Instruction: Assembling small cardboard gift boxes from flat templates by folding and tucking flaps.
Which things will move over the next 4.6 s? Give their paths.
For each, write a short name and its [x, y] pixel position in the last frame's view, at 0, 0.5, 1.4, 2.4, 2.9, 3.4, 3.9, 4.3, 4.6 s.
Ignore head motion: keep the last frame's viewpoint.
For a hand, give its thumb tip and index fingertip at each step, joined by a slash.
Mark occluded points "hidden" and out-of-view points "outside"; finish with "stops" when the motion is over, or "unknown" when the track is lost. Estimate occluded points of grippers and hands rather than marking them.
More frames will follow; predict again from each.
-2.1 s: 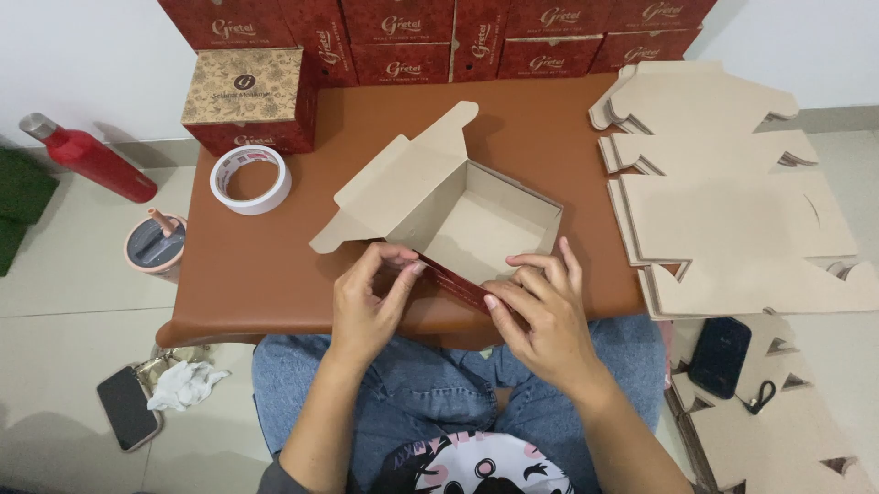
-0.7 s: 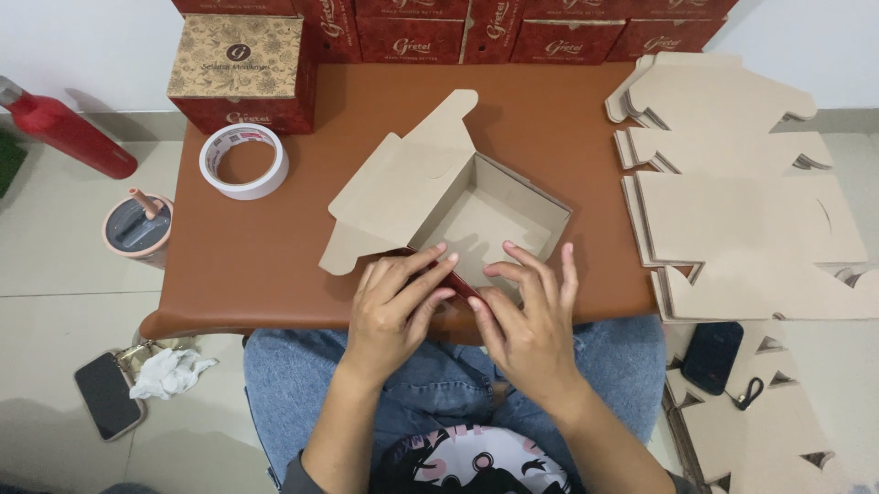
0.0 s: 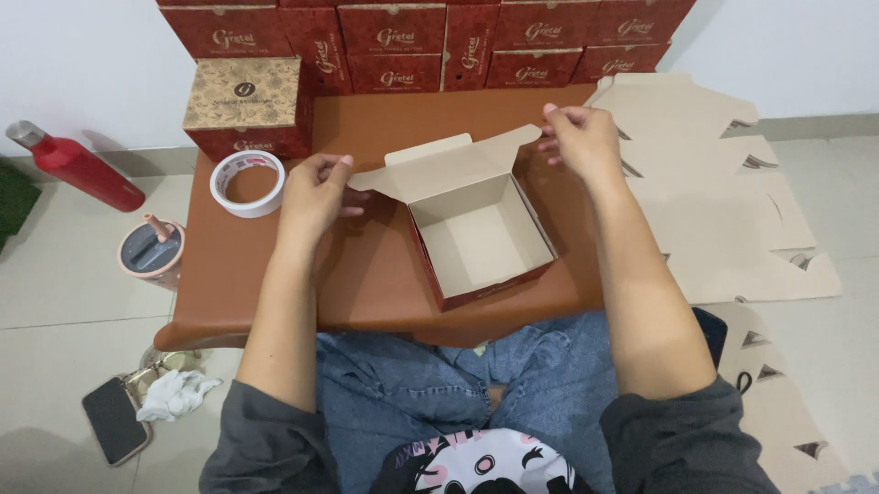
red gift box with patterned tan lid: [478, 233] [466, 209] [470, 227] [471, 224] [470, 224] [470, 236] [454, 238] [439, 230] [440, 231]
left hand: [347, 160]/[350, 164] [351, 138]/[345, 121] [405, 249]/[388, 209] [406, 240]/[420, 206] [406, 248]/[420, 203] [431, 282]/[429, 216] [423, 292]/[412, 213] [416, 276]/[370, 187] [411, 273]/[385, 194]
right hand: [550, 108]/[546, 119] [565, 124]/[559, 104] [533, 235]/[538, 213] [540, 235]/[526, 189] [550, 252]/[528, 204] [553, 258]/[520, 209] [536, 242]/[513, 222] [509, 241]/[498, 228] [511, 235]/[503, 230]

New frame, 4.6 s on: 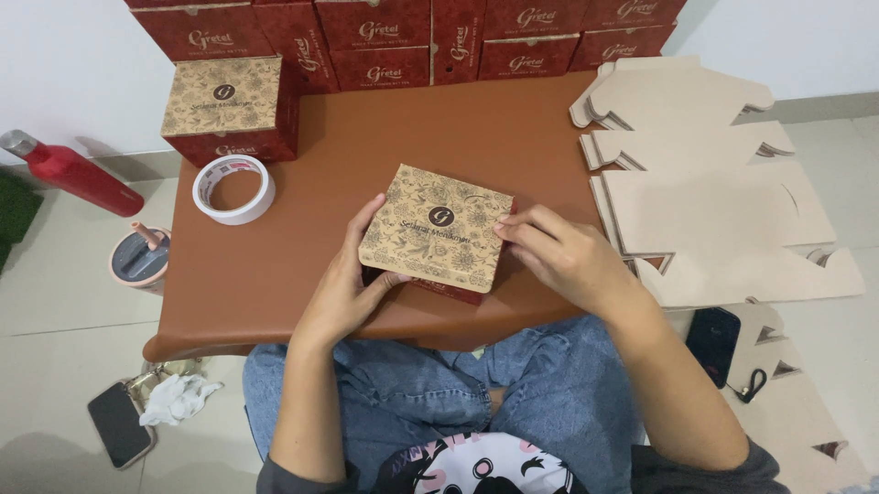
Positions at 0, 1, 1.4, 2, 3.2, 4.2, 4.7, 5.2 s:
red gift box with patterned tan lid: [438, 235] [437, 233] [434, 234] [436, 236] [449, 238] [462, 241] stops
left hand: [410, 279]/[380, 198] [409, 275]/[382, 201] [410, 272]/[380, 196] [409, 276]/[384, 202] [421, 263]/[403, 210] [396, 258]/[384, 202] [398, 281]/[410, 243] [384, 266]/[402, 240]
right hand: [512, 238]/[503, 233] [514, 264]/[515, 228] [494, 279]/[509, 242] [514, 219]/[502, 213] [495, 276]/[487, 255] [504, 286]/[496, 272] [502, 292]/[491, 278] [502, 288]/[489, 275]

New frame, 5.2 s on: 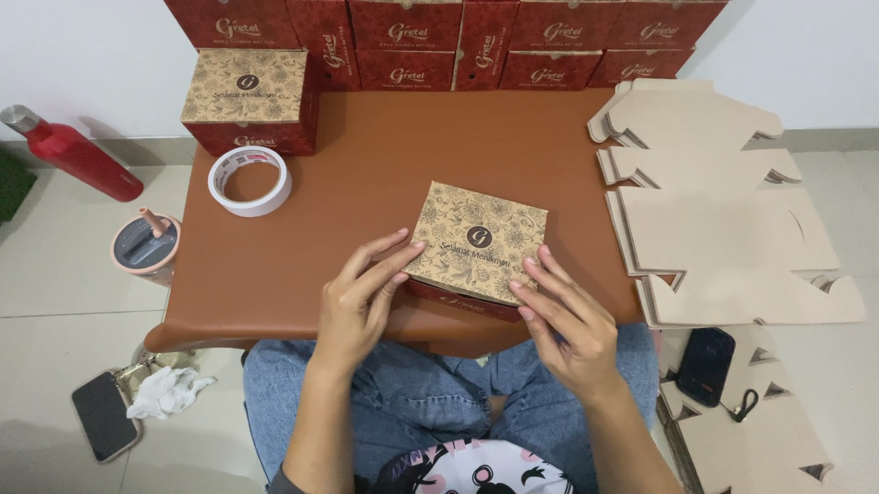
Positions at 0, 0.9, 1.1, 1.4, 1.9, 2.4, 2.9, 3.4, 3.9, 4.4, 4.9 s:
red gift box with patterned tan lid: [477, 248] [472, 244] [462, 238] [416, 195] [226, 40] [232, 48] stops
white tape roll: [249, 180] [249, 180] [249, 180] [249, 180] [249, 180] [241, 163] [344, 154] [350, 97] [354, 107] stops
left hand: [405, 270]/[425, 245] [413, 281]/[424, 273] [417, 290]/[393, 231] [368, 257]/[331, 197] [180, 80]/[141, 22] [189, 85]/[103, 29] [208, 88]/[125, 35] [193, 99]/[131, 55] [223, 146]/[150, 126] [435, 241]/[418, 199] [446, 256]/[422, 208]
right hand: [522, 299]/[510, 285] [512, 295]/[498, 281] [511, 304]/[503, 267] [471, 267]/[457, 229] [300, 94]/[252, 38] [248, 189]/[228, 162] [374, 173]/[357, 177] [374, 130]/[355, 111] [488, 239]/[509, 190] [487, 245]/[502, 200] [613, 286]/[637, 233]

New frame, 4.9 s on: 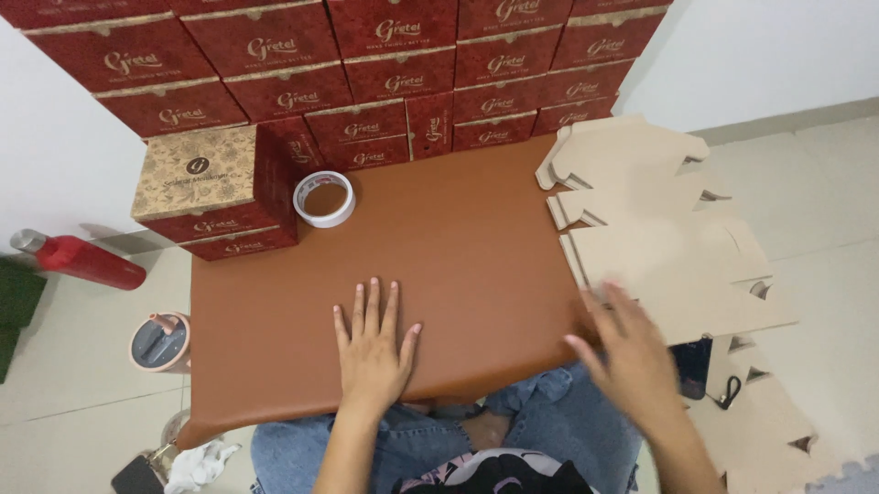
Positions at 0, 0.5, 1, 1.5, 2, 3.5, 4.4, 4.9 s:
flat cardboard box template: [659, 231] [658, 242] [659, 227] [493, 261] [458, 270] [434, 267] [435, 312] [444, 309]
left hand: [418, 327]/[391, 285] [408, 326]/[380, 284] [402, 330]/[377, 290] [415, 394]/[394, 330] [383, 380]/[382, 376] [418, 389]/[387, 311] [364, 338]/[318, 303] [364, 332]/[327, 287]
right hand: [571, 339]/[587, 287] [649, 359]/[639, 332] [717, 337]/[719, 333] [435, 368]/[426, 362] [503, 373]/[485, 350] [480, 377]/[491, 296] [479, 325]/[486, 286] [410, 346]/[411, 297]

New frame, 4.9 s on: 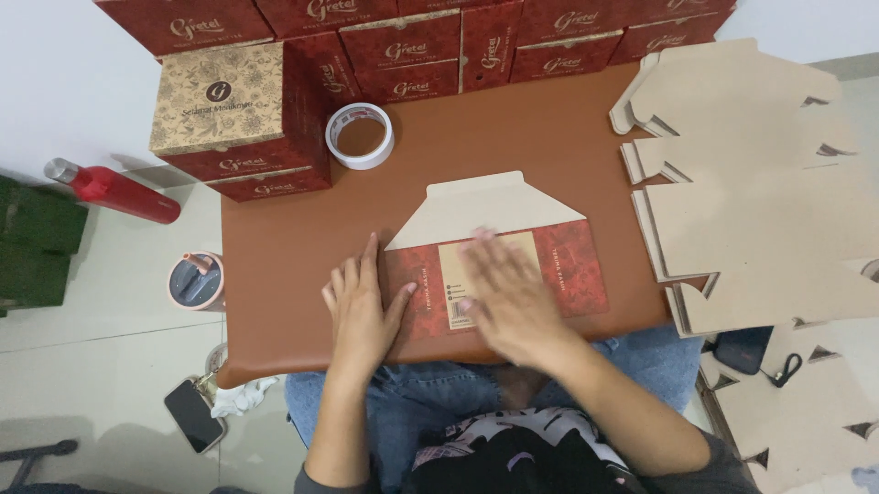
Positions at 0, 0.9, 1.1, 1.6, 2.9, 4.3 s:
flat cardboard box template: [488, 261] [485, 283] [488, 298] [485, 276] stops
left hand: [414, 287]/[374, 237] [403, 345]/[408, 329] [408, 338]/[408, 322] [416, 278]/[388, 249] [441, 291]/[393, 239] [475, 250]/[449, 197]
right hand: [464, 303]/[465, 250] [593, 306]/[569, 295] [583, 314]/[561, 295] [496, 293]/[515, 240] [499, 326]/[508, 272] [529, 270]/[518, 228]

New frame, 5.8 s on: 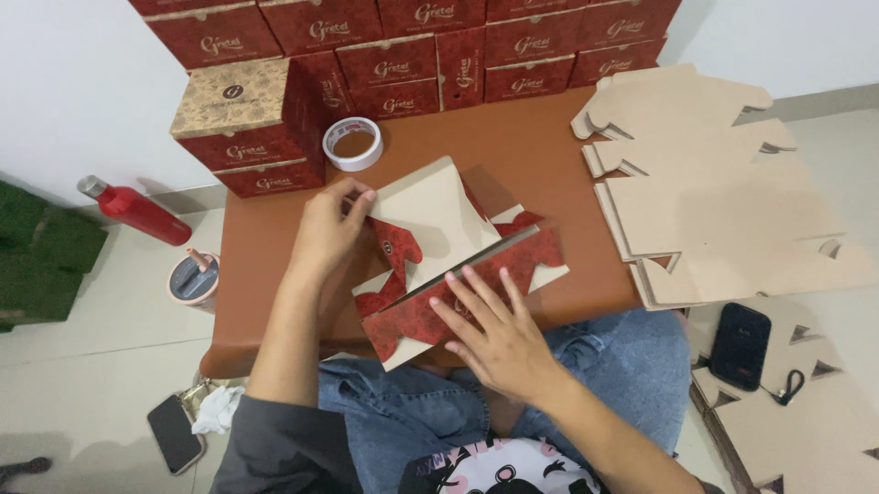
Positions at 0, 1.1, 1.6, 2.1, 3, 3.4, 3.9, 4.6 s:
flat cardboard box template: [446, 263] [417, 245] [415, 242] [417, 244] [456, 241] [453, 234] [445, 225] [383, 260]
left hand: [373, 201]/[374, 199] [271, 304]/[255, 285] [300, 296]/[299, 286] [321, 287]/[299, 256] [412, 240]/[384, 210] [426, 318]/[392, 272] [422, 298]/[359, 238] [318, 314]/[230, 300]
right hand: [445, 343]/[430, 301] [320, 329]/[310, 276] [352, 313]/[336, 287] [350, 208]/[332, 188] [425, 217]/[409, 175] [423, 217]/[410, 179] [391, 278]/[413, 207] [541, 302]/[525, 293]

